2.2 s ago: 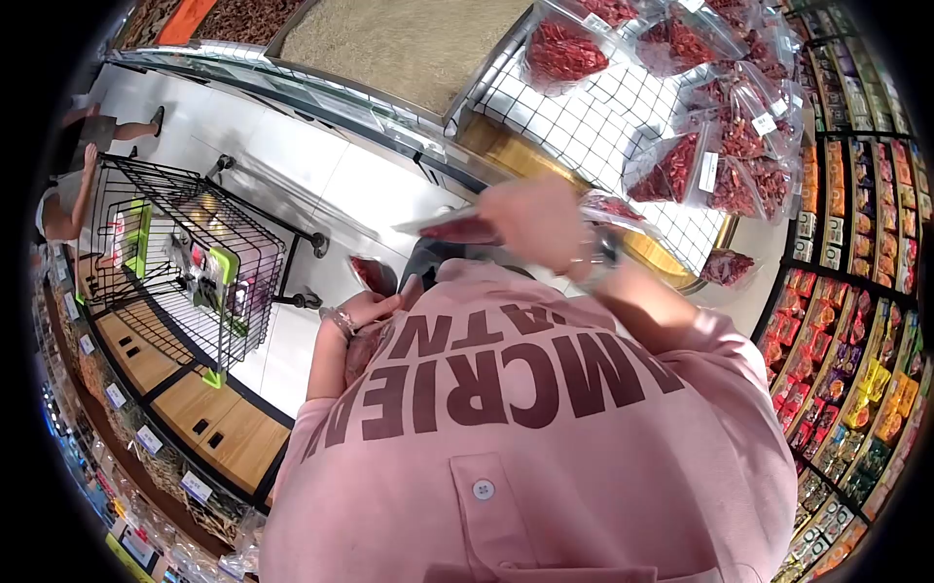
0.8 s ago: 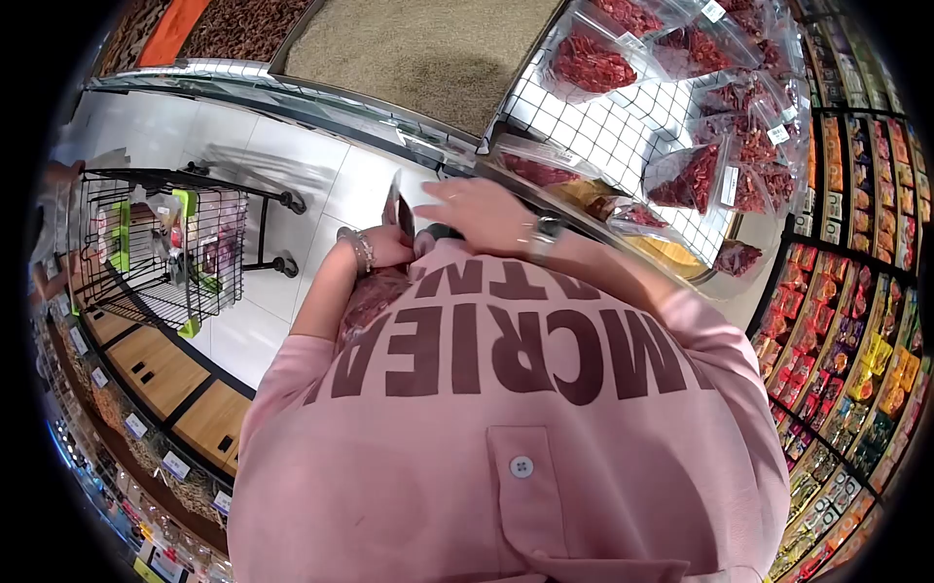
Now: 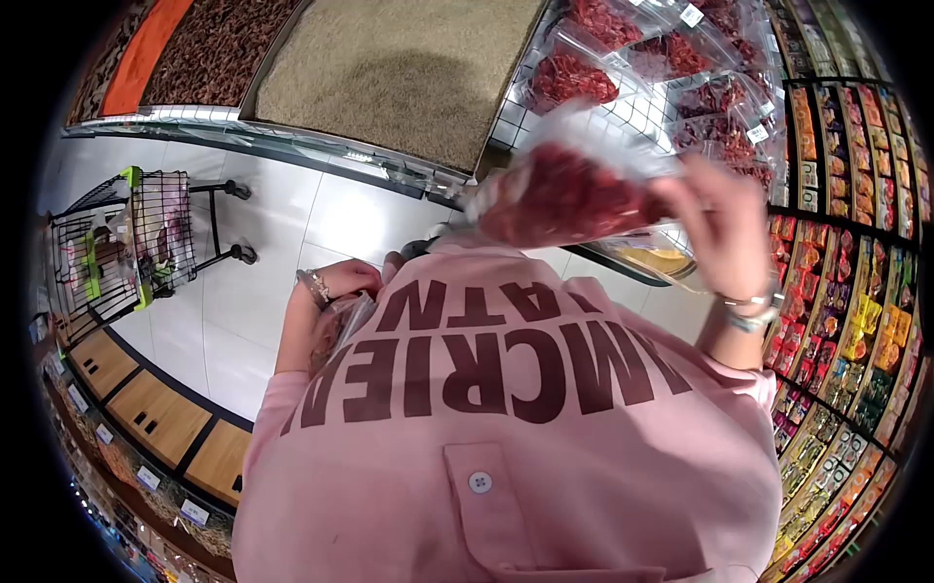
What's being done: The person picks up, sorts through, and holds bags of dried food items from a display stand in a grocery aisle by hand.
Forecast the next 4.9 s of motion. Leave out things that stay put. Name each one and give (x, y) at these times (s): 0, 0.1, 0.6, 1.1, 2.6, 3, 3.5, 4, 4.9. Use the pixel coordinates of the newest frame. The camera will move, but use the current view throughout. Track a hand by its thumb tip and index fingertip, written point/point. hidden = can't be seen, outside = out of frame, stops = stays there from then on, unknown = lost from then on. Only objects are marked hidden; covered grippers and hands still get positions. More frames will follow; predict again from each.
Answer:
clear bag of red dried chilies: (569, 197) (622, 152) (596, 118) (555, 120) (567, 124) stops
large labeled bag of red dried chilies: (674, 55) (674, 55) (674, 55) (674, 55) (685, 86) (671, 79) stops
clear bag of dark red chilies: (341, 321) (343, 313) (335, 299) (338, 296) hidden (394, 325) (381, 302) (697, 238) (657, 134)
left hand: (377, 285)/(379, 297) (378, 277)/(380, 290) (370, 262)/(374, 275) (369, 260)/(371, 274) (425, 302)/(423, 303) (431, 306)/(430, 305) (533, 251)/(531, 254) (593, 211)/(595, 219) (606, 215)/(603, 214)
right hand: (649, 184)/(661, 192) (733, 158)/(739, 176) (654, 97)/(659, 98) (601, 109)/(607, 107) (728, 83)/(725, 77) (707, 72)/(705, 53) (619, 258)/(619, 188) (779, 243)/(782, 238) (699, 152)/(709, 136)

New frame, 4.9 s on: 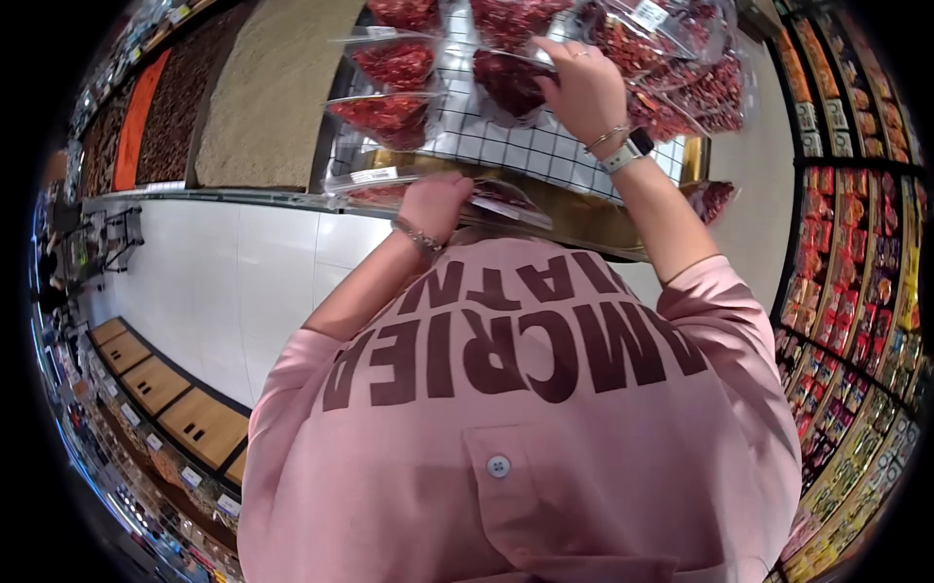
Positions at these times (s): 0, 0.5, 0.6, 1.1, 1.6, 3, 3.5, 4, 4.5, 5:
small bag of dark red chilies: (711, 200) (711, 200) (706, 201) (704, 212) (495, 158) (495, 141) stops
small bag of chopped dried chilies: (641, 118) (641, 118) (641, 118) (641, 118) (641, 118) (644, 119) (646, 169) (644, 181) (625, 129) (672, 154)
left hand: (464, 194)/(462, 193) (453, 196)/(454, 195) (453, 196)/(455, 194) (480, 222)/(480, 199) (495, 213)/(494, 182) (528, 226)/(537, 199) (665, 193)/(668, 165) (660, 185)/(659, 181) (629, 107)/(628, 108) (694, 141)/(710, 128)
right hand: (547, 78)/(546, 51) (728, 204)/(752, 194) (726, 202)/(741, 184) (770, 204)/(759, 190) (517, 153)/(508, 136) (688, 133)/(699, 106) (710, 150)/(701, 143) (707, 181)/(696, 167) (687, 136)/(673, 124) (715, 154)/(704, 138)

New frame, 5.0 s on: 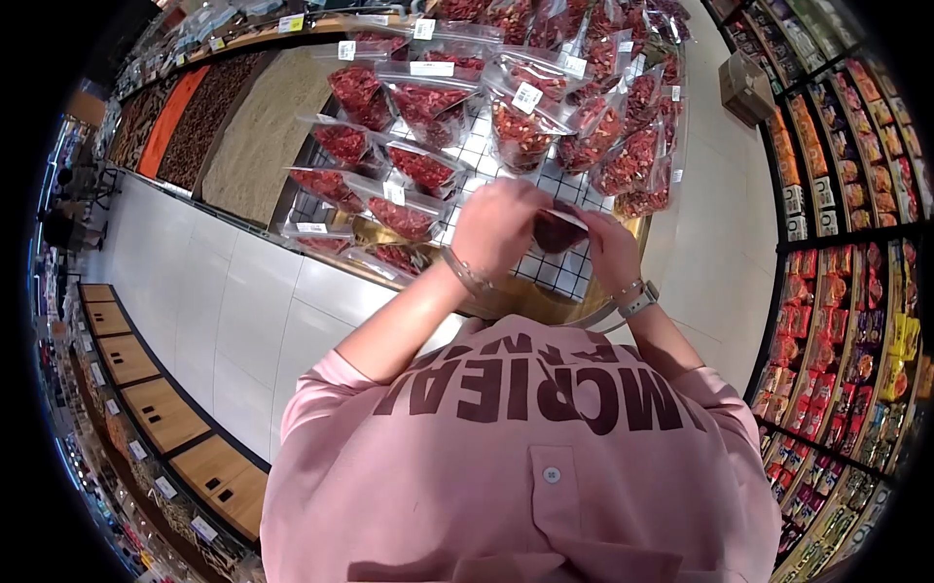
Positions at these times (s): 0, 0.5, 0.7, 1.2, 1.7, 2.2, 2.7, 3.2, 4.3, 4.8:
small bag of chopped dried chilies: (558, 230) (641, 257) (646, 268) (640, 261) stops
large bag of dark wrinkled chilies: hidden hidden hidden (632, 312) (625, 316) (613, 306) (635, 301) (776, 290) (738, 208) (784, 158)
labeled bag of orange-red chili pieces: (522, 131) (522, 131) (522, 131) (522, 131) (522, 131) (521, 89) (569, 40) (587, 138) stops
left hand: (527, 211)/(544, 197) (508, 115)/(511, 117) (530, 139)/(533, 140) (609, 323)/(614, 315) (607, 323)/(611, 314) (625, 338)/(639, 322) (637, 341)/(641, 324) (747, 345)/(710, 307) (741, 204)/(728, 211) (782, 153)/(777, 163)
right hand: (594, 227)/(582, 212) (690, 253)/(684, 243) (689, 255)/(681, 251) (680, 245)/(663, 238) (636, 123)/(624, 100) (548, 62)/(547, 59) (679, 22)/(676, 15) (809, 253)/(820, 251) outside outside

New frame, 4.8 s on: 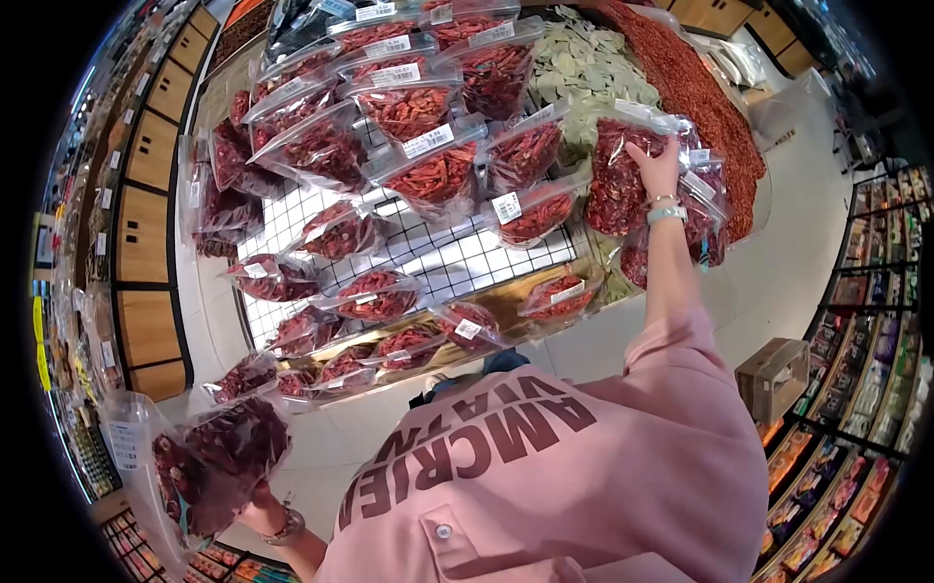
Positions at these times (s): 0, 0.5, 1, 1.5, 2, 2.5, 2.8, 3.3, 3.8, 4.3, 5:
large bag of dark wrinkled chilies: (216, 463) (218, 452) (188, 447) (197, 439) (203, 432) (185, 425) (186, 438) (217, 472) (222, 469) (199, 455) (193, 447)
large bag of seedy chili pieces: (620, 175) (650, 146) (159, 276) (258, 203) (277, 204) (265, 244) (225, 280) (276, 236) (274, 239) (234, 245) (246, 217)
left hand: (247, 474)/(216, 456) (224, 459)/(210, 427) (169, 446)/(177, 407) unknown
right hand: (626, 143)/(655, 131) (697, 131)/(721, 97) (120, 299)/(103, 284) (208, 184)/(212, 182) (245, 191)/(233, 186) (244, 222)/(239, 227) (201, 282)/(204, 280) (246, 293)/(249, 284) (242, 296)/(247, 292) (200, 274)/(204, 268) (215, 215)/(215, 214)

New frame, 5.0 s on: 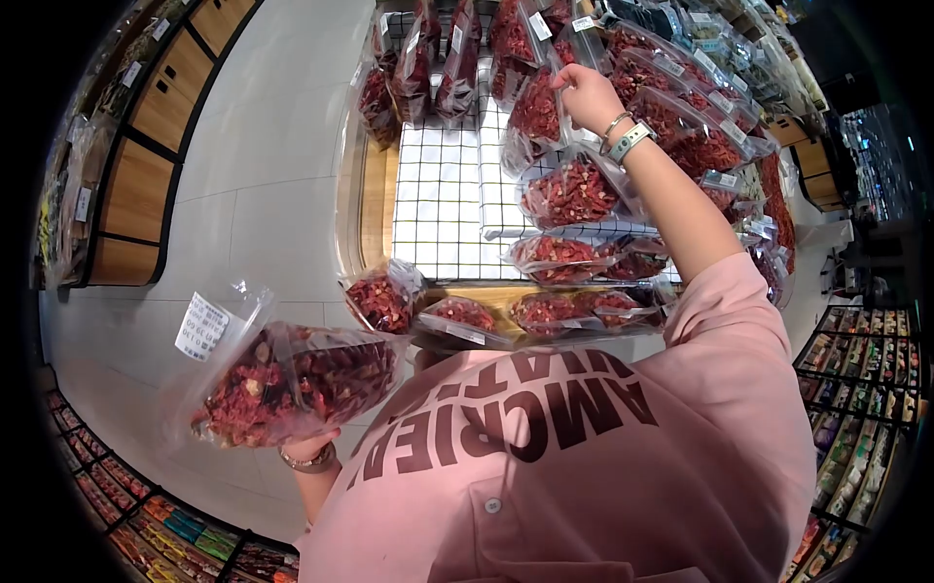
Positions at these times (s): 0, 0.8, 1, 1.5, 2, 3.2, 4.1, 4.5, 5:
large bag of dark wrinkled chilies: (289, 382) (293, 376) (293, 377) (313, 371) (470, 360) (254, 382) (224, 367) (255, 376) (679, 328)
large bag of seedy chili pieces: (537, 111) (576, 125) (580, 126) (553, 118) (553, 118) (553, 118) (553, 118) (553, 118) hidden
large bag of red chili pieces: hidden hidden hidden (793, 291) (753, 289) (683, 121) (530, 130) (589, 124) (589, 124)
left hand: (316, 431)/(283, 385) (322, 421)/(284, 374) (325, 419)/(285, 373) (345, 413)/(293, 367) (514, 424)/(434, 352) (305, 436)/(249, 388) (256, 407)/(223, 374) (297, 426)/(249, 376) (698, 380)/(653, 334)
right hand: (565, 90)/(556, 86) (605, 107)/(598, 107) (608, 107)/(601, 107) (695, 153)/(690, 136) (782, 275)/(791, 273) (817, 152)/(804, 141) (555, 114)/(571, 121) (670, 143)/(667, 134) (788, 264)/(789, 257)

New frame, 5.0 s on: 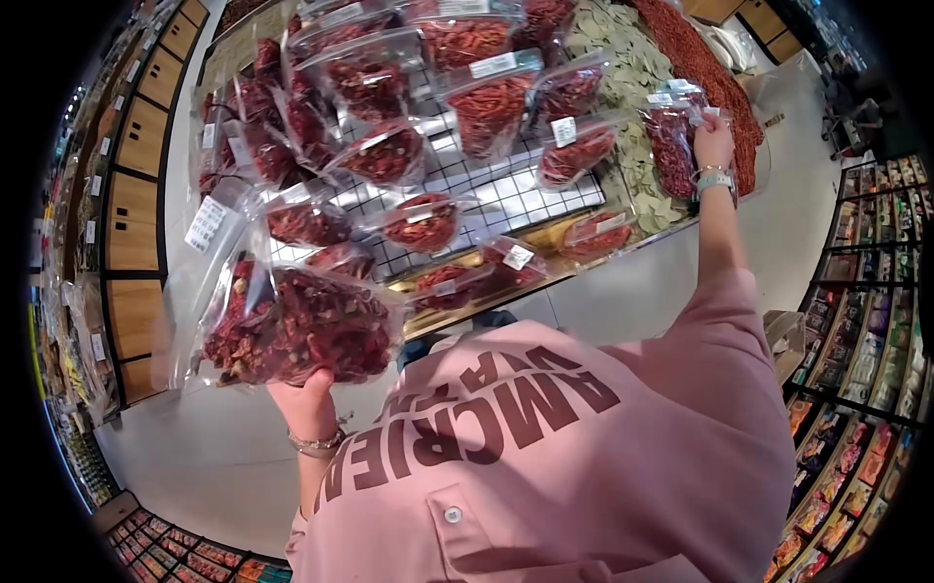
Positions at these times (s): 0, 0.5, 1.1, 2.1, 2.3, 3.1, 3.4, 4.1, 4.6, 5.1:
large bag of dark wrinkled chilies: (292, 321) (371, 279) (220, 333) (170, 428) (176, 431) (179, 402) (219, 385) (239, 384) (181, 402) (166, 453)
large bag of red chili pieces: (700, 153) (704, 159) (767, 167) (266, 196) (278, 184) (291, 150) (291, 150) (291, 150) hidden hidden
large bag of deep red chilies: (670, 150) (670, 150) (670, 150) (670, 150) (670, 150) (670, 150) (670, 150) (679, 147) (673, 128) (143, 238)
left hand: (323, 374)/(291, 330) (417, 327)/(367, 288) (249, 369)/(232, 337) (182, 446)/(177, 432) (186, 449)/(181, 435) (198, 436)/(179, 410) (230, 425)/(207, 400) (264, 421)/(230, 401) (209, 419)/(188, 404) (193, 474)/(177, 460)
right hand: (703, 124)/(703, 115) (702, 109)/(698, 103) (829, 162)/(829, 158) (233, 174)/(241, 163) (246, 163)/(255, 151) (566, 9)/(562, 6) (674, 73)/(665, 63) (680, 102)/(684, 100) (736, 87)/(748, 97) (155, 107)/(163, 105)

